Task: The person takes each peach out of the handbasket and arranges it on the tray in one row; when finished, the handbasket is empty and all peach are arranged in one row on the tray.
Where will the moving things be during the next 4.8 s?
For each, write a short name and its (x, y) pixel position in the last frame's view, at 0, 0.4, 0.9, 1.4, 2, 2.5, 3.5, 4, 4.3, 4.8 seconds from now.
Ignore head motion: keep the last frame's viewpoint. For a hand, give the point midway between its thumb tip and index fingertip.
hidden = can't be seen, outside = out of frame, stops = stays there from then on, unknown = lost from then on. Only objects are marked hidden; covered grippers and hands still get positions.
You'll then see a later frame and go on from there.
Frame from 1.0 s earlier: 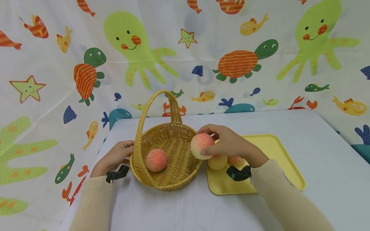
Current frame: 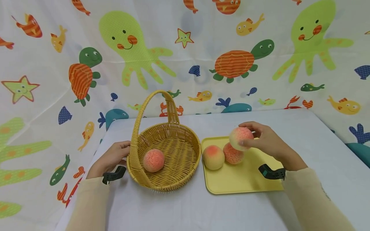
pink and yellow peach: (241, 139) (248, 138) (251, 142) (251, 146) stops
right hand: (236, 134) (244, 134) (248, 138) (247, 142) (247, 141) (247, 142) stops

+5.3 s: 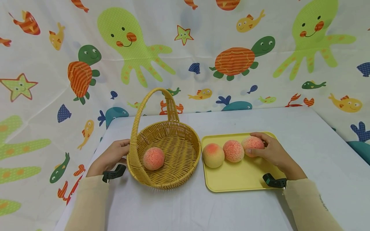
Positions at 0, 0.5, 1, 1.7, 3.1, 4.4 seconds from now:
right hand: (246, 142) (246, 142) (248, 141) (243, 125) (148, 146) (146, 157)

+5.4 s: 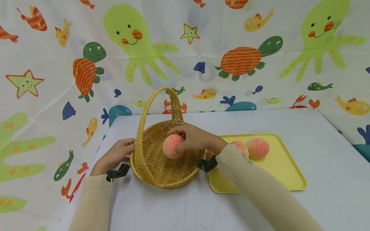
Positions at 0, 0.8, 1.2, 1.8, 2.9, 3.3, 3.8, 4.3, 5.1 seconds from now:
pink and yellow peach: (173, 146) (213, 135) (235, 132) (260, 130) (278, 136) (279, 139) (278, 142) stops
right hand: (167, 144) (208, 132) (230, 128) (256, 125) (275, 130) (276, 133) (275, 137) (275, 139) (275, 140)

